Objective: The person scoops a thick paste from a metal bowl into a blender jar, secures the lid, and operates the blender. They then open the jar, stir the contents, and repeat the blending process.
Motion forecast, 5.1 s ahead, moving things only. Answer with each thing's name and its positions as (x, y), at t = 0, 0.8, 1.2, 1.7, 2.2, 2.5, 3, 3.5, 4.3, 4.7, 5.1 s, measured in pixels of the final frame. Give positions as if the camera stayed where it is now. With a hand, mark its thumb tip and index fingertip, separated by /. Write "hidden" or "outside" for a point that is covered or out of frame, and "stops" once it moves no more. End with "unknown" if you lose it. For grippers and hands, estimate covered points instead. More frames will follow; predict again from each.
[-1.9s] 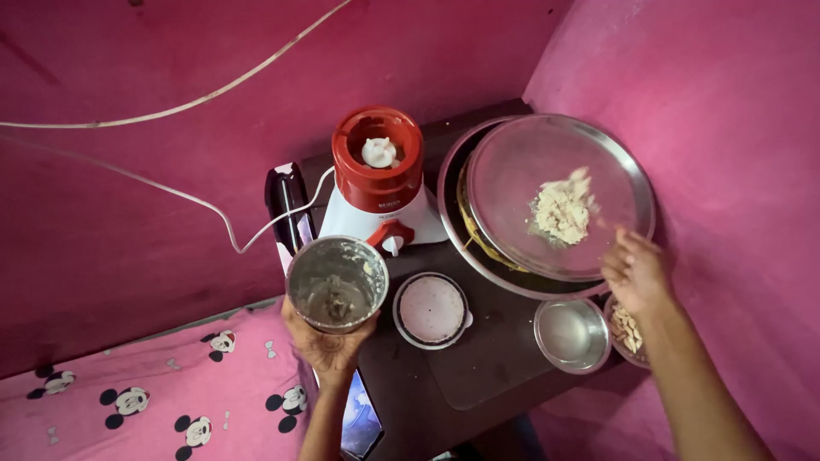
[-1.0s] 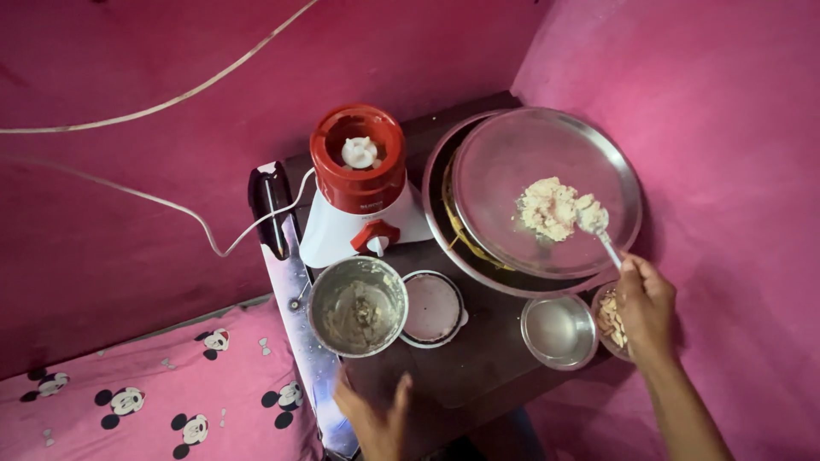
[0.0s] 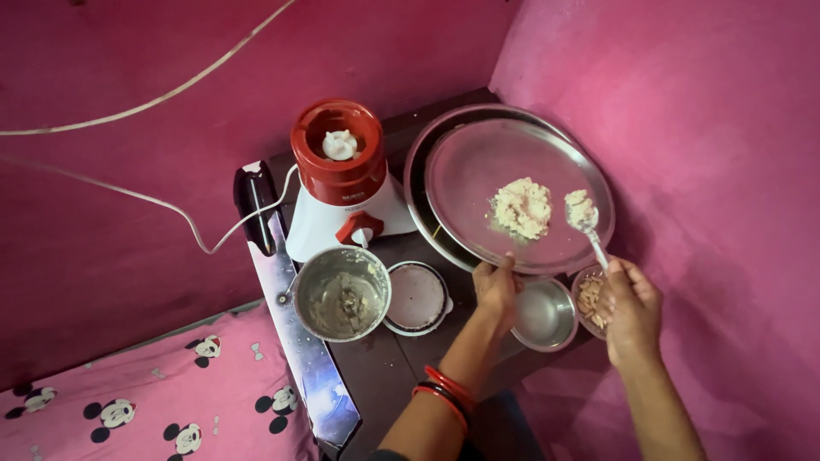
steel blender jar: (342, 295) (342, 295) (342, 295) (342, 295) (339, 305) (381, 287) (449, 232) (488, 209) (450, 245) (463, 245) (492, 220)
metal spoon: (592, 234) (631, 190) (555, 208) (558, 210) (544, 199) (512, 220) (539, 186) (542, 208) (509, 221) (509, 208) (565, 171)
large steel plate with paste: (519, 196) (315, 126) (306, 117) stops
left hand: (509, 255)/(512, 261) (300, 205)/(300, 219) (283, 191)/(282, 207) (315, 353)/(240, 290) (359, 347)/(304, 295) (403, 335)/(329, 270) (460, 286)/(397, 210) (495, 264)/(436, 184) (464, 298)/(398, 224) (475, 301)/(412, 223) (503, 282)/(443, 196)
right hand: (611, 263)/(601, 262) (651, 221)/(633, 228) (576, 230)/(566, 231) (579, 227)/(574, 221) (558, 201)/(550, 195) (531, 222)/(524, 218) (578, 189)/(560, 191) (582, 213)/(559, 202) (525, 220)/(516, 219) (542, 213)/(530, 213) (610, 182)/(593, 179)

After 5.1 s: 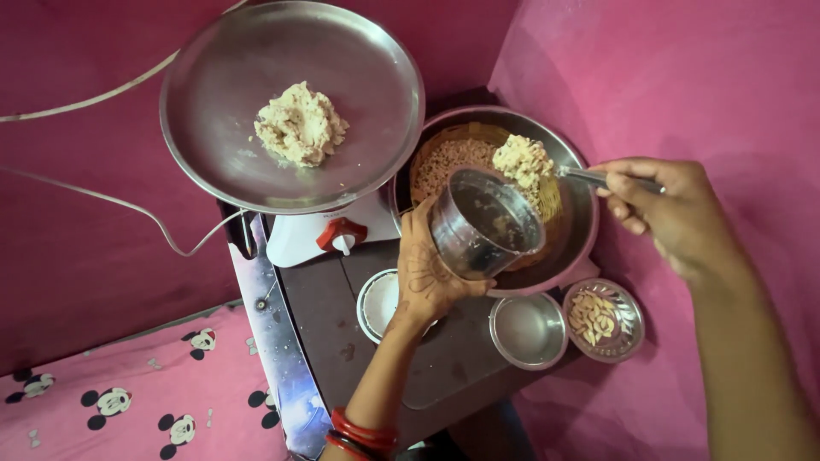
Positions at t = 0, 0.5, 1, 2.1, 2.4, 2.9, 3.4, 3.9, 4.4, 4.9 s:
steel blender jar: (484, 223) (494, 218) (426, 239) (434, 243) (469, 228) (478, 232) (463, 247) (405, 266) (391, 256) (458, 229)
metal spoon: (564, 172) (535, 199) (550, 208) (517, 192) (514, 186) (513, 226) (491, 248) (531, 146) (489, 218) (550, 161)
left hand: (496, 289)/(432, 197) (506, 283)/(444, 191) (448, 293)/(375, 221) (450, 299)/(377, 226) (485, 289)/(408, 202) (486, 294)/(420, 204) (473, 313)/(403, 222) (427, 319)/(347, 247) (421, 308)/(333, 247) (473, 290)/(398, 209)
right hand: (612, 184)/(594, 180) (587, 213)/(562, 200) (574, 218)/(562, 209) (550, 201)/(534, 198) (576, 198)/(558, 188) (568, 254)/(549, 239) (552, 256)/(520, 251) (557, 154)/(547, 143) (509, 216)/(499, 216) (591, 163)/(574, 160)

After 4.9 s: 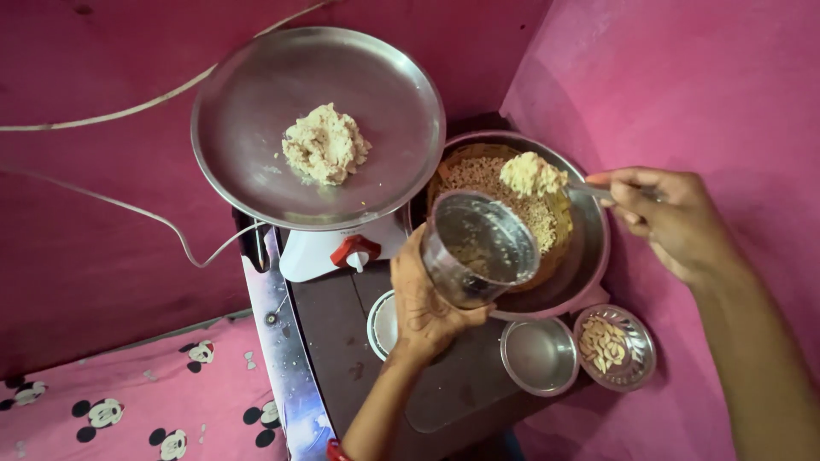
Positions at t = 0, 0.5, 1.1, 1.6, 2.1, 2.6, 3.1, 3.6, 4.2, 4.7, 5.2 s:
steel blender jar: (478, 247) (523, 252) (464, 261) (410, 277) (450, 262) (490, 268) (470, 279) (462, 278) (442, 282) (460, 271) (494, 243)
metal spoon: (571, 186) (553, 231) (571, 192) (508, 252) (550, 214) (510, 243) (502, 282) (497, 274) (521, 222) (516, 230) (575, 199)
left hand: (490, 309)/(420, 225) (535, 314)/(469, 217) (485, 321)/(404, 245) (436, 327)/(358, 259) (467, 323)/(391, 245) (499, 336)/(431, 240) (499, 325)/(409, 252) (480, 318)/(400, 257) (462, 322)/(390, 264) (479, 328)/(400, 254) (514, 299)/(441, 224)
right hand: (613, 190)/(596, 186) (627, 242)/(589, 238) (607, 206)/(601, 197) (524, 250)/(515, 250) (587, 222)/(573, 219) (577, 255)/(549, 247) (554, 322)/(546, 294) (561, 298)/(542, 281) (534, 231)/(527, 224) (546, 241)/(535, 239) (621, 216)/(606, 212)

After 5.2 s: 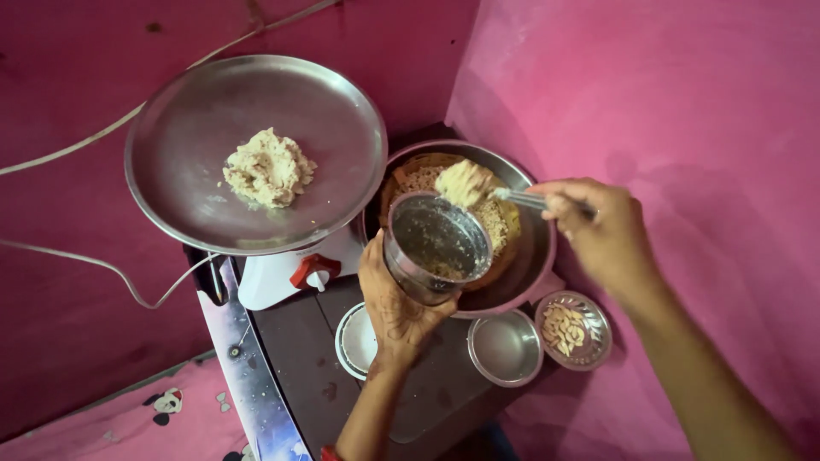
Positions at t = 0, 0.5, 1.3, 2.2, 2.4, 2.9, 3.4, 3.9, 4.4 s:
steel blender jar: (436, 245) (449, 248) (384, 271) (433, 242) (443, 234) (427, 234) (443, 238) (447, 248) (454, 257)
metal spoon: (502, 193) (474, 237) (482, 259) (494, 192) (491, 201) (475, 227) (472, 248) (498, 250) (520, 248)
left hand: (462, 295)/(381, 233) (474, 300)/(391, 229) (420, 320)/(325, 272) (456, 296)/(379, 225) (466, 287)/(383, 210) (449, 294)/(371, 217) (456, 305)/(383, 220) (453, 314)/(387, 225) (464, 319)/(395, 229)
right hand: (544, 204)/(531, 202) (531, 247)/(502, 238) (495, 259)/(490, 262) (549, 206)/(525, 192) (555, 222)/(531, 211) (542, 241)/(500, 235) (530, 270)/(495, 243) (572, 284)/(538, 261) (588, 283)/(553, 260)

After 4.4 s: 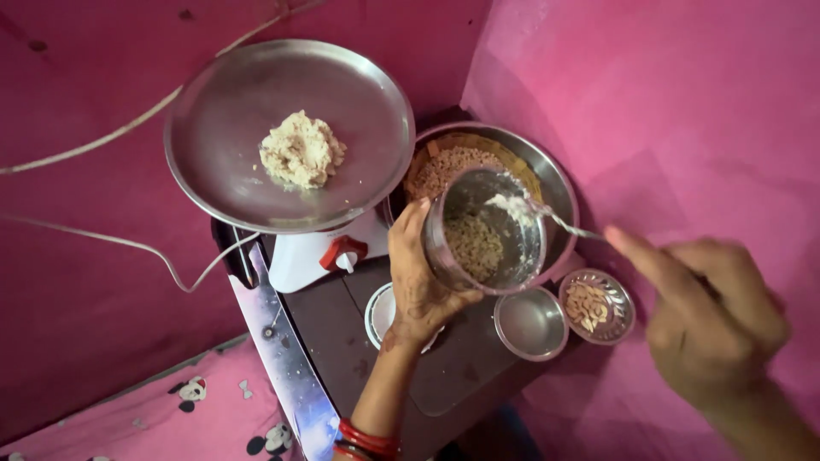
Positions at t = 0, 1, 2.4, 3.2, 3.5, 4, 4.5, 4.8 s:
steel blender jar: (484, 232) (344, 317) (308, 360) (299, 365) (309, 358) (305, 367) (294, 363) (307, 362)
metal spoon: (555, 220) (507, 288) (489, 253) stops
white plastic jar lid: (383, 315) (383, 315) (383, 315) (374, 318) (369, 310) (208, 367) (204, 403) (255, 385)
left hand: (495, 295)/(423, 204) (314, 359)/(321, 319) (336, 438)/(226, 367) (273, 416)/(251, 358) (240, 405)/(266, 352) (215, 386)/(241, 357) (261, 382)/(257, 357) (279, 380)/(261, 349)
right hand: (627, 254)/(592, 229) (536, 318)/(524, 304) (459, 312)/(456, 306) (430, 323)/(424, 316) (415, 327)/(423, 310) (385, 350)/(367, 317) (328, 405)/(298, 397) (324, 359)/(307, 289)

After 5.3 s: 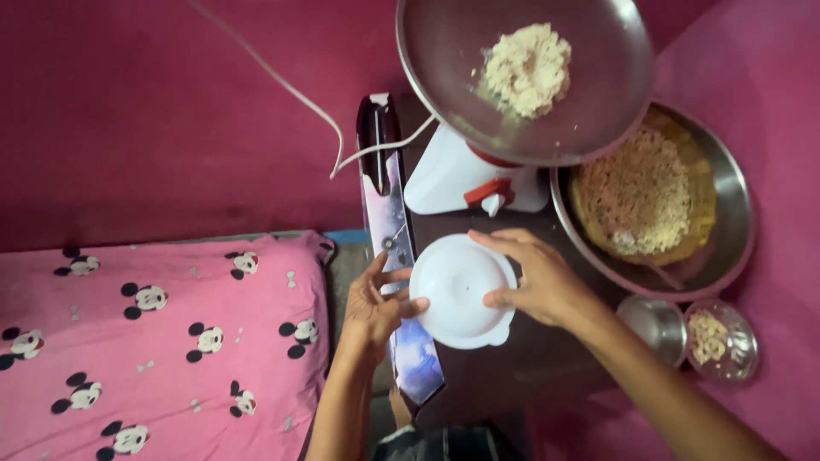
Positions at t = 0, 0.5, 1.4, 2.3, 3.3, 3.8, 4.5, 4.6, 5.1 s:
steel blender jar: (461, 295) hidden hidden hidden hidden (467, 289) (564, 93) stops
metal spoon: (647, 260) (645, 261) (643, 262) (650, 226) (625, 249) stops
large steel plate with paste: (525, 58) (520, 70) outside (676, 216) (694, 235) stops
white plastic jar lid: (463, 291) (468, 289) (468, 289) (468, 289) (468, 289) (467, 282) (616, 8) (608, 8) (604, 12)
left hand: (423, 303)/(381, 253) (426, 305)/(386, 251) (658, 281)/(669, 302) (636, 258)/(627, 285) (657, 220)/(655, 163) (471, 350)/(449, 244) (590, 108)/outside (583, 99)/outside (545, 87)/outside
right hand: (488, 305)/(470, 232) (591, 147)/(582, 140) outside (709, 294)/(719, 299) (644, 256)/(678, 215) (484, 337)/(513, 234) (595, 103)/outside (597, 99)/outside (584, 96)/outside

